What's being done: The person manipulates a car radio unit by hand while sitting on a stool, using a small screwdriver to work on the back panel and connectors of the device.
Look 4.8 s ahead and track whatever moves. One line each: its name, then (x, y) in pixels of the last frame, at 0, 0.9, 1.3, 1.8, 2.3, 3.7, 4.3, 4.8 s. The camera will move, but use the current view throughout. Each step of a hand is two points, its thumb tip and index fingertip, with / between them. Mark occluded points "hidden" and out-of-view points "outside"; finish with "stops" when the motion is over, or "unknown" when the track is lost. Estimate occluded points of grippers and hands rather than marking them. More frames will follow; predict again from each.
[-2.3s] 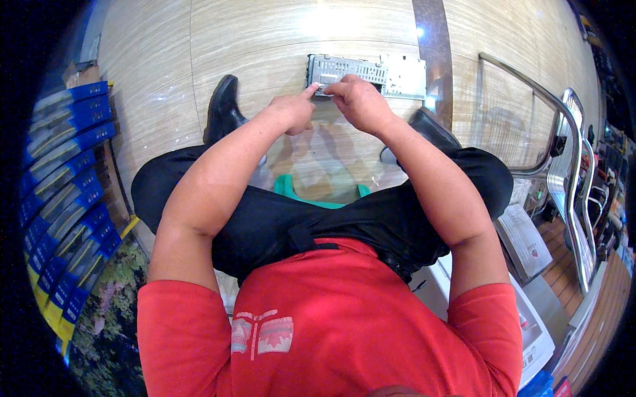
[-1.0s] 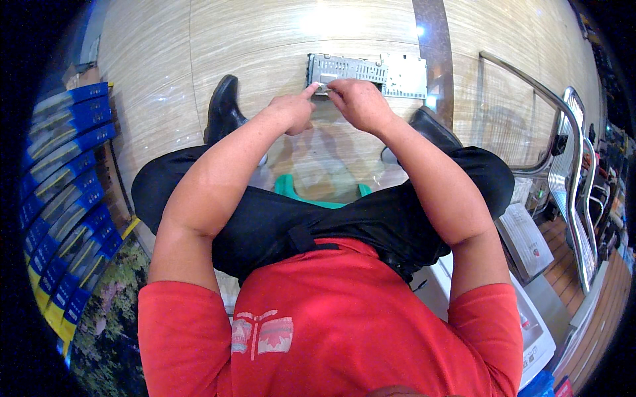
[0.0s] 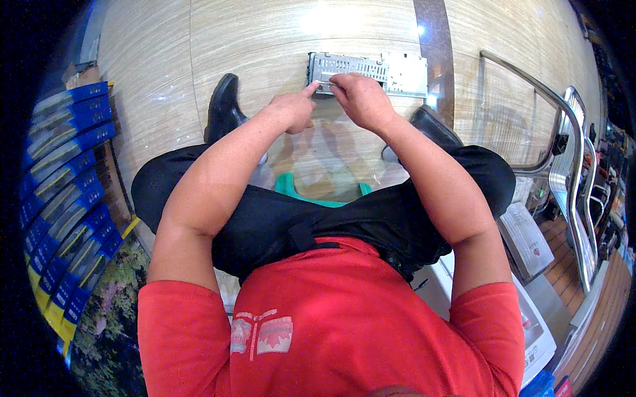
small green-handled screwdriver: (333, 83) (332, 85) (333, 85) (354, 86) (386, 106) (422, 261) (300, 159) (475, 210)
right hand: (333, 89)/(334, 82) (333, 89)/(333, 85) (334, 92)/(332, 88) (358, 94)/(355, 86) (387, 115)/(388, 106) (430, 268)/(431, 260) (329, 159)/(317, 146) (480, 222)/(477, 216)

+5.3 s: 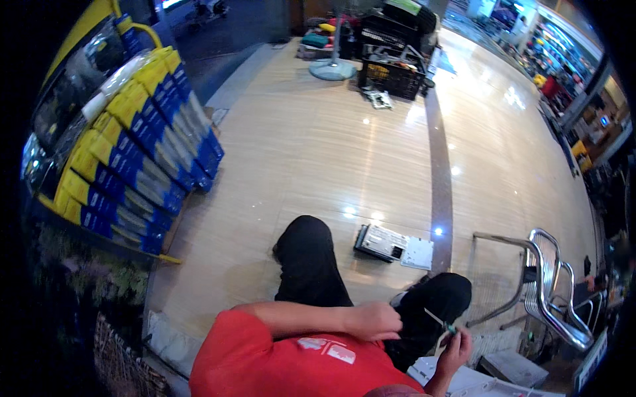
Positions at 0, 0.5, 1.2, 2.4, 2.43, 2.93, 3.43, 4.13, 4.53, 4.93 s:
small green-handled screwdriver: (447, 327) (376, 225) (440, 356) (441, 345) (439, 350) (413, 274) (402, 257) (437, 312) (353, 247) (436, 292)
left hand: (395, 339)/(388, 330) (283, 313)/(279, 316) (419, 301)/(416, 291) (444, 275)/(437, 268) (448, 277)/(441, 270) (336, 318)/(332, 314) (342, 290)/(340, 288) (400, 315)/(394, 309) (284, 318)/(284, 318) (393, 296)/(389, 292)
right hand: (458, 333)/(454, 331) (382, 229)/(383, 223) (442, 360)/(445, 357) (445, 349)/(448, 346) (444, 356)/(447, 353) (420, 281)/(422, 277) (406, 265)/(408, 259) (443, 321)/(446, 317) (359, 254)/(361, 246) (443, 302)/(446, 298)

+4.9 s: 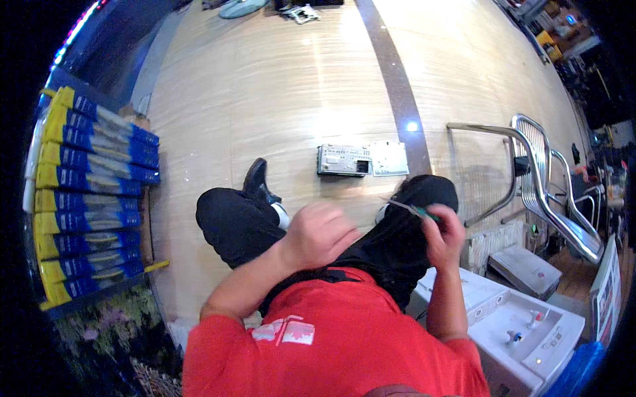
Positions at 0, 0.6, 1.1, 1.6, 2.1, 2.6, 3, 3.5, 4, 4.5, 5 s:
small green-handled screwdriver: (414, 210) (416, 230) (305, 173) (442, 283) (373, 210) (335, 190) (441, 292) (386, 192) (343, 198) (444, 282) (323, 142)
left hand: (357, 233)/(351, 231) (361, 255)/(353, 251) (277, 267)/(273, 267) (446, 227)/(435, 217) (281, 266)/(277, 266) (264, 248)/(262, 248) (446, 235)/(435, 228) (286, 257)/(280, 254) (245, 256)/(244, 256) (403, 227)/(397, 221) (219, 290)/(220, 291)
right hand: (426, 222)/(429, 215) (425, 237)/(426, 232) (320, 179)/(319, 171) (446, 290)/(449, 288) (384, 213)/(383, 206) (354, 198)/(353, 193) (450, 294)/(449, 293) (392, 202)/(394, 197) (353, 201)/(355, 192) (446, 287)/(452, 282) (334, 147)/(334, 138)

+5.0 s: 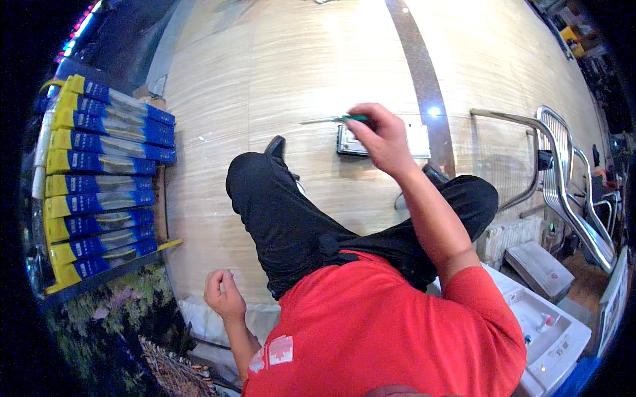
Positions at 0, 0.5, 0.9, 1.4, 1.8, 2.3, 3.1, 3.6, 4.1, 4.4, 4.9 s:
small green-handled screwdriver: (340, 119) (430, 200) (458, 258) (365, 154) (413, 196) (444, 205) (363, 134) (362, 144) (358, 144) (355, 147) (350, 147)
left hand: (229, 272)/(230, 273) (364, 198)/(363, 186) (421, 239)/(421, 226) (263, 256)/(262, 250) (330, 192)/(332, 185) (378, 115)/(377, 117) (328, 156)/(332, 148) (337, 166)/(341, 147) (333, 169)/(340, 148) (334, 170)/(340, 149) (341, 165)/(343, 150)
right hand: (351, 125)/(352, 116) (434, 211)/(437, 205) (459, 265)/(463, 261) (369, 160)/(369, 151) (419, 204)/(421, 198) (448, 219)/(452, 210) (367, 139)/(366, 136) (363, 149)/(363, 145) (360, 147)/(361, 145) (360, 152)/(359, 150) (352, 150)/(353, 146)

